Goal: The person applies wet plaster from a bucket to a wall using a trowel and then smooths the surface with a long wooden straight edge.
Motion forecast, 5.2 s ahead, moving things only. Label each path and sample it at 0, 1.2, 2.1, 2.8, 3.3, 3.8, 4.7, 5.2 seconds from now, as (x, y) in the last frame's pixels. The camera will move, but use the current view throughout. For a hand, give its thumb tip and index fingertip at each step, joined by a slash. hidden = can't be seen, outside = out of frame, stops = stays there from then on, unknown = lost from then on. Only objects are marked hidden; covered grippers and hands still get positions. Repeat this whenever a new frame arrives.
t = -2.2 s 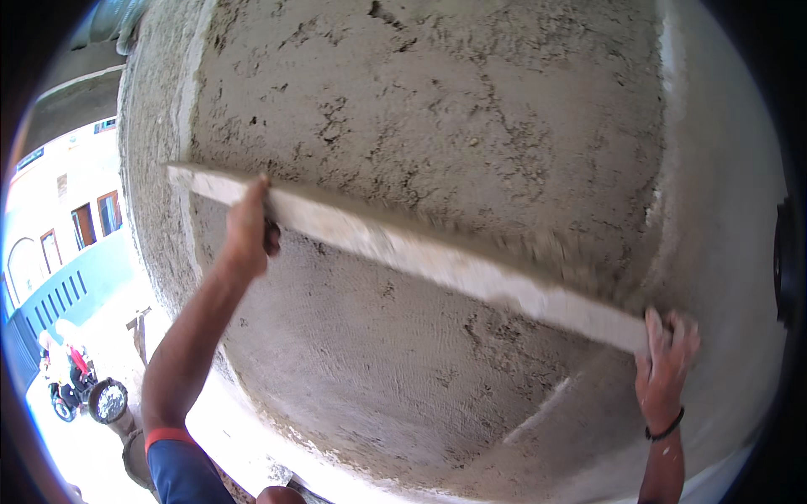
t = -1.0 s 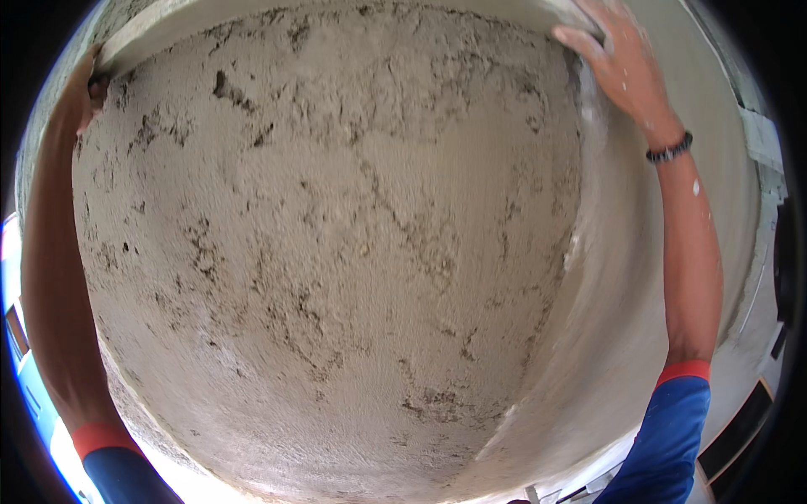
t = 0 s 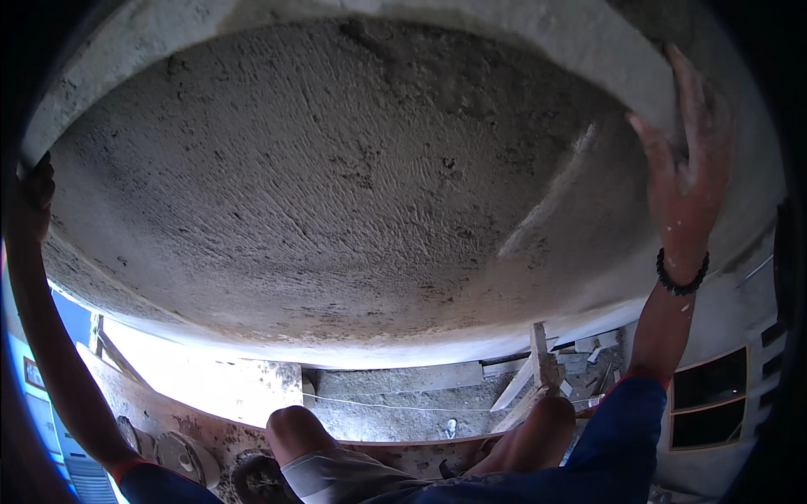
long wooden straight edge: (353, 8) (324, 310) (310, 372) (214, 459) outside outside hidden hidden
right hand: (646, 115)/(670, 51) (491, 317)/(476, 312) (484, 373)/(486, 339) (372, 402)/(331, 368) (319, 435)/(266, 409) (365, 470)/(301, 427) (411, 436)/(364, 395) (217, 468)/(194, 447)

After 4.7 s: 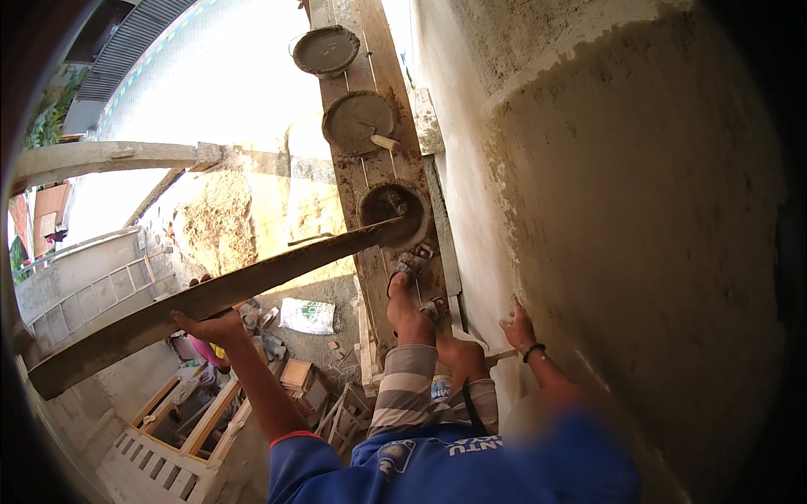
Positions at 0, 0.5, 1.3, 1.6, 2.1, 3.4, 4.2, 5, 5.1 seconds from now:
long wooden straight edge: (227, 290) (259, 284) (227, 329) (228, 368) (225, 364) (278, 334) (267, 326) (244, 383) (227, 360)
trowel with wooden handle: (375, 136) (375, 136) (390, 157) (383, 231) (379, 274) (398, 228) (397, 227) (337, 344) (322, 411)
left hand: (174, 315)/(185, 285) (235, 309)/(241, 274) (228, 350)/(228, 290) (278, 351)/(256, 305) (313, 338)/(277, 294) (275, 360)/(260, 350) (243, 356)/(221, 353) (289, 347)/(271, 327) (286, 345)/(264, 324)
right hand: (501, 324)/(514, 295) (407, 182)/(412, 155) (430, 186)/(424, 182) (432, 278)/(422, 265) (414, 388)/(408, 335) (397, 260)/(402, 243) (395, 255)/(402, 244) (405, 445)/(401, 399) (390, 470)/(378, 434)

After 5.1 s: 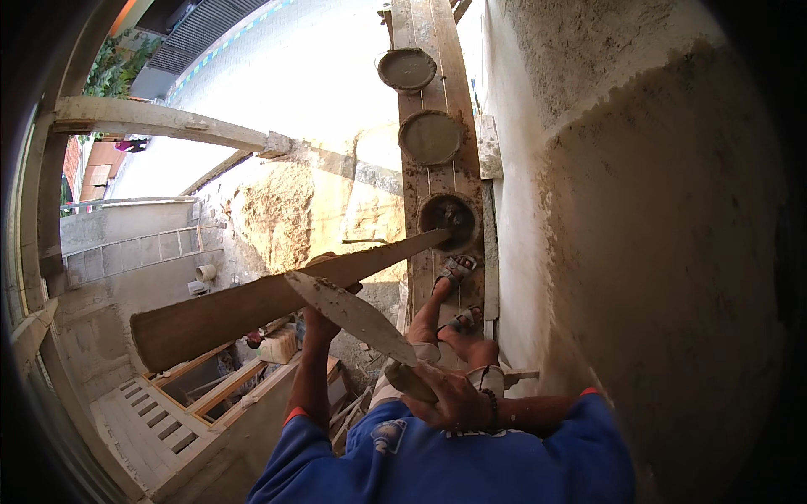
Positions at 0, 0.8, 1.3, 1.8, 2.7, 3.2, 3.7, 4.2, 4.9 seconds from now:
long wooden straight edge: (296, 290) (282, 288) (313, 311) (338, 261) (364, 83) outside outside (558, 8) (534, 55)
trowel with wooden handle: (372, 330) (388, 209) (395, 286) (444, 242) (511, 272) (519, 325) (517, 344) (525, 359) (506, 390)
left hand: (349, 288)/(336, 267) (337, 283)/(319, 270) (356, 313)/(342, 294) (319, 289)/(297, 257) (320, 49)/(311, 13) (505, 3)/outside (506, 13)/outside (556, 26)/(543, 1) (490, 174)/(498, 140)
right hand: (412, 398)/(412, 352) (437, 293)/(429, 242) (440, 351)/(428, 308) (458, 268)/(453, 251) (509, 299)/(516, 287) (509, 348)/(515, 341) (505, 367)/(507, 366) (508, 378)/(507, 380) (488, 411)/(488, 410)

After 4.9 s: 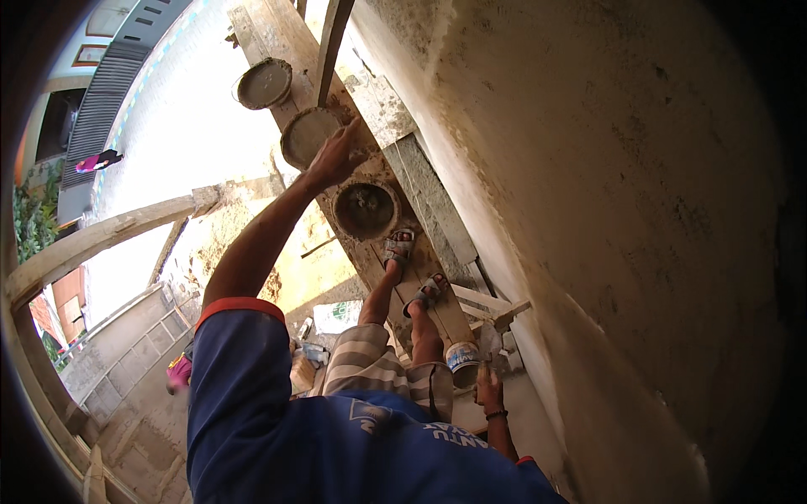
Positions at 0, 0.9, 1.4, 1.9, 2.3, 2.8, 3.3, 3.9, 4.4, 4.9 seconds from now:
trowel with wooden handle: (489, 346) (518, 370) (513, 378) (515, 375) (498, 351) (503, 349) (510, 365) (515, 364) (530, 383) (502, 395)
left hand: (362, 157)/(354, 119) (322, 380)/(310, 369) (318, 382)/(308, 372) (310, 360)/(301, 351) (306, 306)/(302, 301) (353, 245)/(348, 240) (346, 322)/(345, 318) (345, 340)/(344, 330) (353, 381)/(352, 375) (334, 344)/(332, 333)
right hand: (479, 374)/(481, 372) (513, 388)/(510, 390) (513, 391)/(507, 397) (504, 393)/(503, 391) (484, 374)/(485, 370) (498, 368)/(498, 365) (500, 376)/(494, 381) (509, 382)/(508, 384) (523, 398)/(524, 395) (496, 414)/(490, 415)

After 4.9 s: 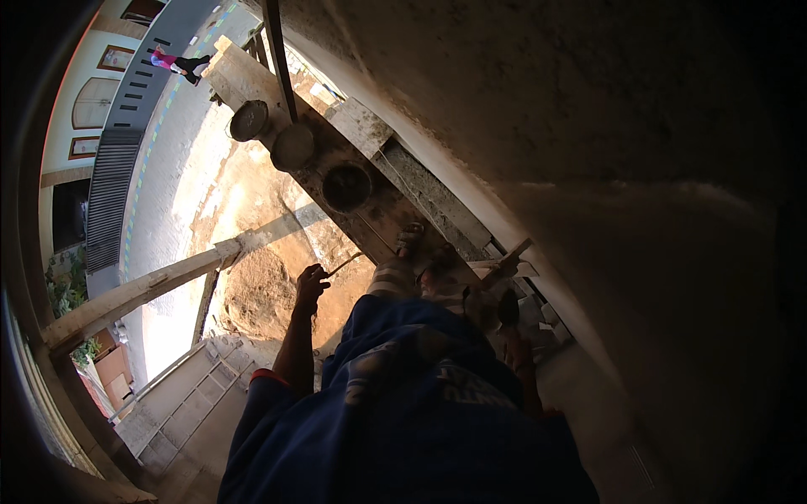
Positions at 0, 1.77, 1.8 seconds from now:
trowel with wooden handle: (508, 311) (444, 227) (440, 226)
left hand: (321, 268)/(321, 265) (438, 241)/(435, 252) (434, 239)/(431, 250)
right hand: (508, 332)/(504, 338) (444, 323)/(446, 323) (444, 320)/(446, 322)

